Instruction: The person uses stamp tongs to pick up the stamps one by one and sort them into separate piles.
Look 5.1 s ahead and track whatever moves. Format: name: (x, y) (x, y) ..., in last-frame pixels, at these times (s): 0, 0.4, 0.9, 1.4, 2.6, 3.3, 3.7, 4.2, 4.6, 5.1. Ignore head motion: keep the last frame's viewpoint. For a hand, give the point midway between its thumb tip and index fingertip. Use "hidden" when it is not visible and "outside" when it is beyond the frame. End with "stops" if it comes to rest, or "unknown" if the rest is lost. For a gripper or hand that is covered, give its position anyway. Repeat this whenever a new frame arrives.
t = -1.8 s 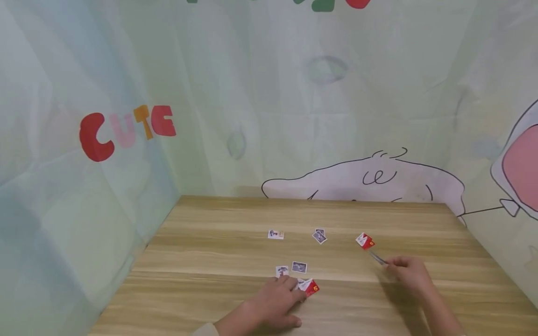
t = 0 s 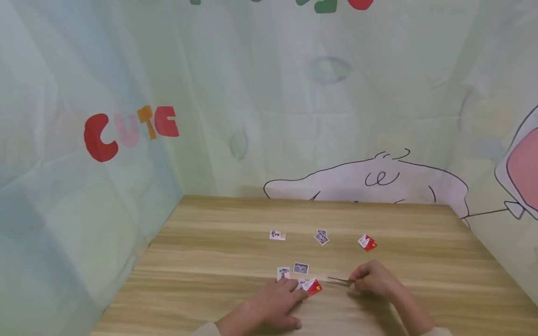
metal stamp tongs: (340, 281) (334, 281) (331, 282) stops
right hand: (340, 283) (332, 281) stops

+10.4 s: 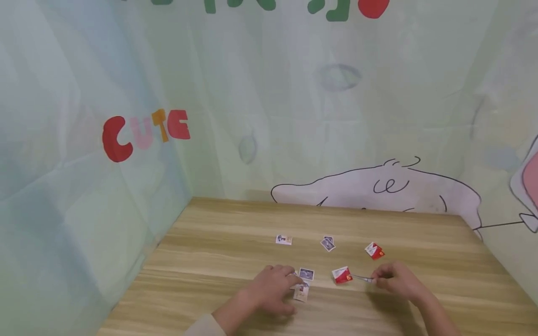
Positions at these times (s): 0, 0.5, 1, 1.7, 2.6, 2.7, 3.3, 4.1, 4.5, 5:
metal stamp tongs: (364, 278) (370, 276) (378, 274) (389, 268) (398, 266) (398, 266) (397, 267) (404, 262) (398, 260) (397, 256)
red and white stamp: (342, 275) (348, 272) (355, 268) (367, 257) (378, 255) (378, 255) (377, 255) (386, 254) (383, 253) (381, 251)
left hand: (290, 292) (282, 289) (280, 291) stops
right hand: (361, 279) (367, 278) (374, 275) (385, 270) (395, 270) (395, 270) (394, 270) (398, 266) (391, 261) (389, 259)

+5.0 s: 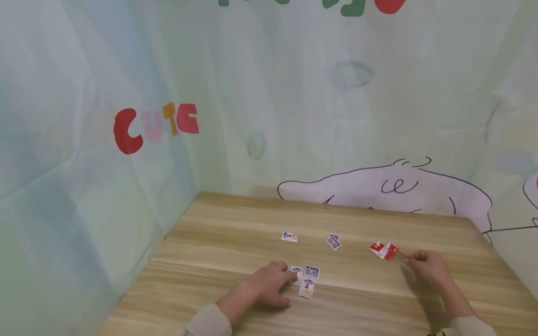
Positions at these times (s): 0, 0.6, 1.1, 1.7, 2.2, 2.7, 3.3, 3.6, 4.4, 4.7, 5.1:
metal stamp tongs: (403, 257) (406, 255) (402, 250) (404, 251) (402, 254) (395, 258) (374, 257) (363, 255) (354, 261) (350, 261) (347, 261)
right hand: (396, 259) (397, 257) (395, 254) (399, 256) (398, 260) (387, 261) (369, 262) (363, 261) (352, 265) (349, 265) (345, 265)

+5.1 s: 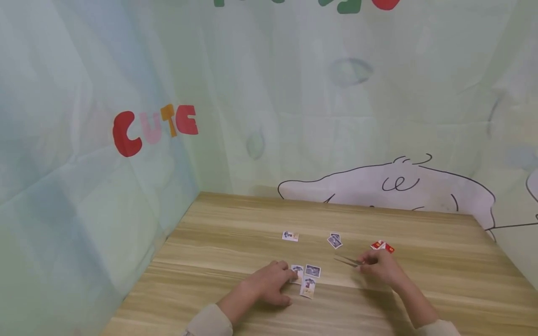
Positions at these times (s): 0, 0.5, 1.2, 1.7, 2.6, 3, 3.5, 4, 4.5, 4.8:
metal stamp tongs: (348, 260) (343, 261) (333, 265) (323, 267) (315, 268) (314, 267) (315, 269) stops
right hand: (346, 264) (340, 264) (329, 267) (320, 269) (312, 269) stops

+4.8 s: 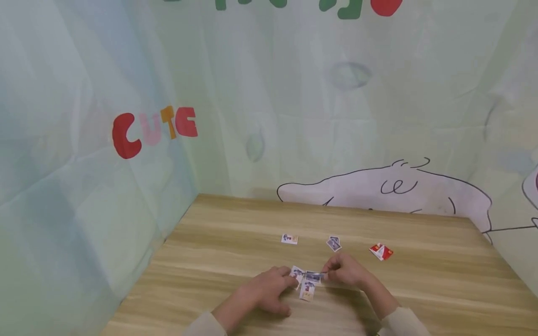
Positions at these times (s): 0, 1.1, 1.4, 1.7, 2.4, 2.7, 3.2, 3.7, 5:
metal stamp tongs: (318, 273) (316, 265) (318, 262) (318, 257) (316, 250) (315, 246) (313, 243) (312, 241) (308, 240)
white stamp with cartoon figure: (297, 275) (296, 264) (297, 261) (297, 256) (297, 246) (296, 242) stops
left hand: (284, 295) (285, 286) (287, 289) (292, 292) (295, 292) stops
right hand: (314, 273) (314, 266) (315, 263) (315, 259) (312, 252) (310, 249) (309, 246) (307, 245) (304, 243)

